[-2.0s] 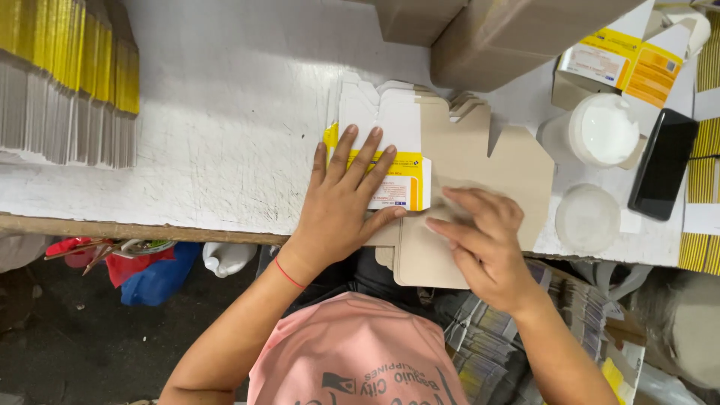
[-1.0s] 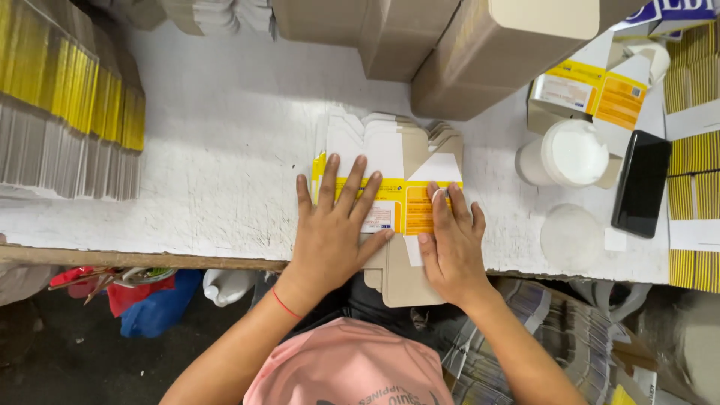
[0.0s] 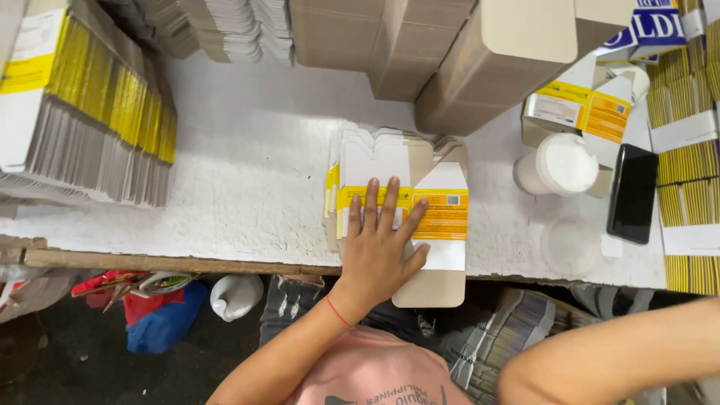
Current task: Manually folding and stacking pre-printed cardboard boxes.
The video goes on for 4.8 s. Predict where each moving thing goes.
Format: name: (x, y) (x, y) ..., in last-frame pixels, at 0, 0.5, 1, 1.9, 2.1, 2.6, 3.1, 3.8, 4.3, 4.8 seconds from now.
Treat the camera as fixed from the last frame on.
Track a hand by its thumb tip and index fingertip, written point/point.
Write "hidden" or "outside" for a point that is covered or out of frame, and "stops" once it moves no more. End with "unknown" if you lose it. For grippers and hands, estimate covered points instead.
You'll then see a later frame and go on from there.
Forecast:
yellow and white printed carton: (531, 23) (531, 23) (531, 25) (401, 212) (420, 216) (414, 216) (416, 217) (413, 219) (401, 216) (407, 216)
left hand: (423, 247)/(422, 199) (422, 250)/(422, 200) (421, 250)/(420, 202) (400, 254)/(405, 228) (383, 232)/(377, 173) (395, 244)/(386, 189) (394, 242)/(385, 189) (396, 243)/(388, 190) (415, 254)/(417, 202) (418, 253)/(418, 203)

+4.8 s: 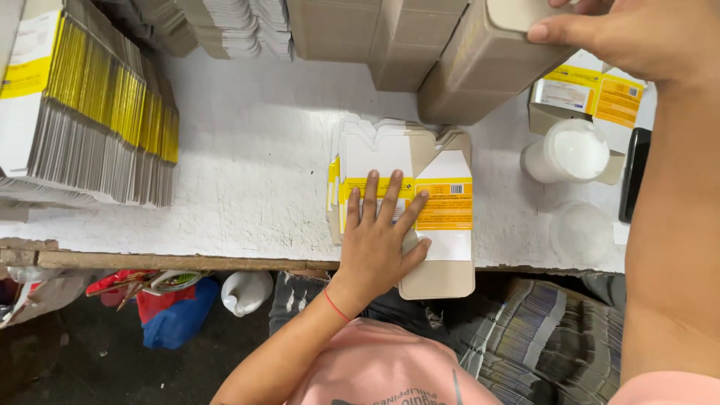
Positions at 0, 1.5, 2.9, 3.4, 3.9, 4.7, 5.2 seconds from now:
yellow and white printed carton: hidden (403, 203) (429, 203) (422, 204) (426, 207) (418, 207) (414, 202)
left hand: (425, 242)/(422, 191) (400, 243)/(401, 214) (408, 228)/(395, 173) (410, 233)/(395, 176) (410, 233)/(396, 177) (410, 232)/(397, 175) (425, 241)/(426, 191)

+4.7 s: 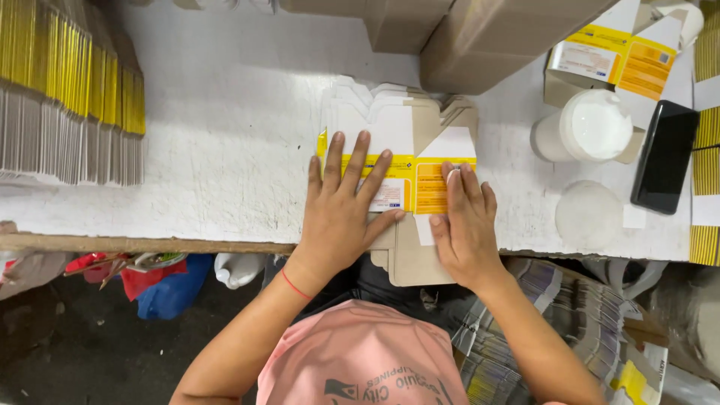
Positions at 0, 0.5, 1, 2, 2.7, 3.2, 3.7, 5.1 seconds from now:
left hand: (402, 215)/(388, 152) (419, 225)/(421, 170) (419, 223)/(420, 168) (390, 209)/(367, 142) (395, 222)/(380, 155) (395, 220)/(380, 150) (395, 216)/(379, 150) (416, 222)/(420, 172)
right hand: (436, 217)/(457, 171) (498, 138)/(591, 68) (636, 41)/outside (442, 217)/(477, 157) (440, 204)/(416, 177) (548, 220)/(568, 166) (429, 213)/(449, 167) outside

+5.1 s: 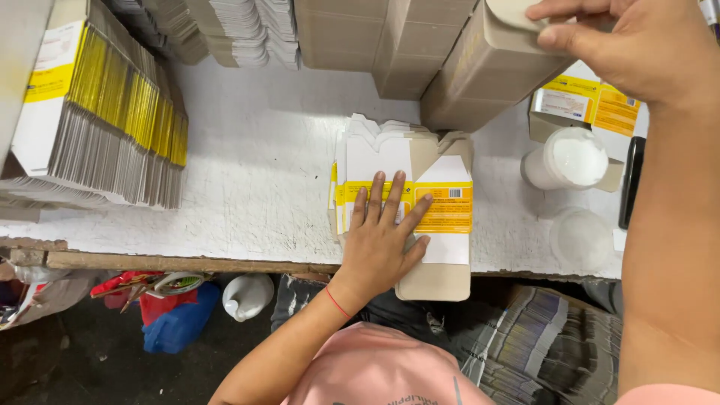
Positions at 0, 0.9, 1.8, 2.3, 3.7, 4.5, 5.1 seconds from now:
yellow and white printed carton: (529, 11) (412, 204) (417, 202) (422, 203) stops
left hand: (425, 238)/(427, 193) (399, 231)/(403, 204) (385, 214)/(381, 171) (385, 214)/(381, 171) (408, 234)/(399, 179) stops
right hand: (546, 39)/(541, 16) (438, 244)/(462, 202) (422, 175)/(444, 70) (619, 178)/outside (451, 208)/(435, 186) (451, 247)/(428, 227) (490, 244)/(512, 195)

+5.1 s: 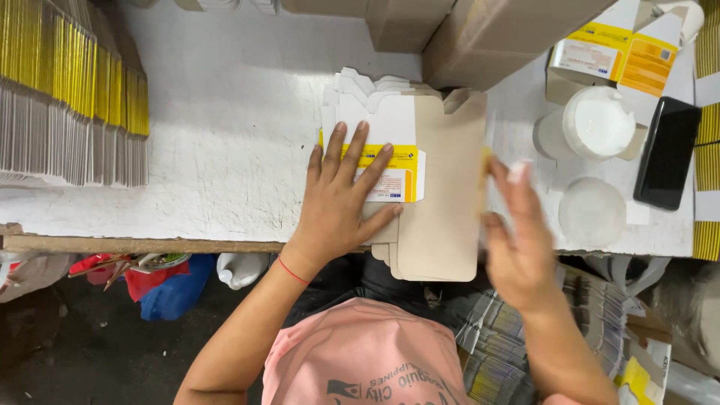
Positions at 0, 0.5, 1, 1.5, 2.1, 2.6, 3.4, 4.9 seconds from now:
yellow and white printed carton: (419, 178) (418, 177) (422, 173) (422, 173) (422, 173) (428, 179) (430, 190) hidden
stack of folded yellow and white cartons: (402, 174) (402, 174) (402, 174) (402, 174) (402, 174) (416, 177) (426, 185) (517, 147)
left hand: (397, 208)/(389, 147) (403, 200)/(395, 141) (432, 213)/(434, 158) (431, 208)/(429, 155) (428, 210)/(427, 156) (382, 183)/(346, 120) (387, 161)/(364, 122) (459, 174)/(517, 128)
right hand: (493, 221)/(522, 166) (442, 205)/(463, 159) (516, 213)/(557, 176) (527, 260)/(594, 246) (504, 283)/(545, 255) (451, 175)/(523, 135) (463, 184)/(533, 138) (531, 127)/outside

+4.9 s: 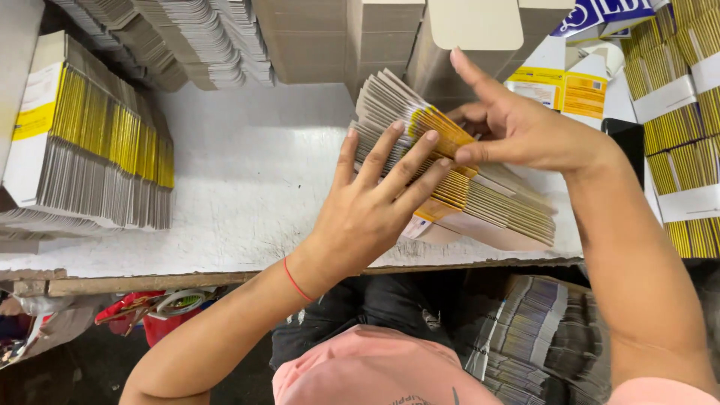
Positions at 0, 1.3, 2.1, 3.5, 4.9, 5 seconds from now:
stack of folded yellow and white cartons: (450, 174) (399, 148) (459, 172) (405, 171) (277, 187) (266, 182)
left hand: (411, 200)/(443, 160) (405, 137)/(392, 123) (426, 196)/(424, 154) (361, 209)/(318, 149) (253, 223)/(199, 191) (236, 223)/(173, 189)
right hand: (462, 159)/(456, 51) (558, 261)/(553, 215) (483, 203)/(570, 176) (438, 220)/(495, 153) (319, 202)/(345, 151) (299, 192)/(327, 145)

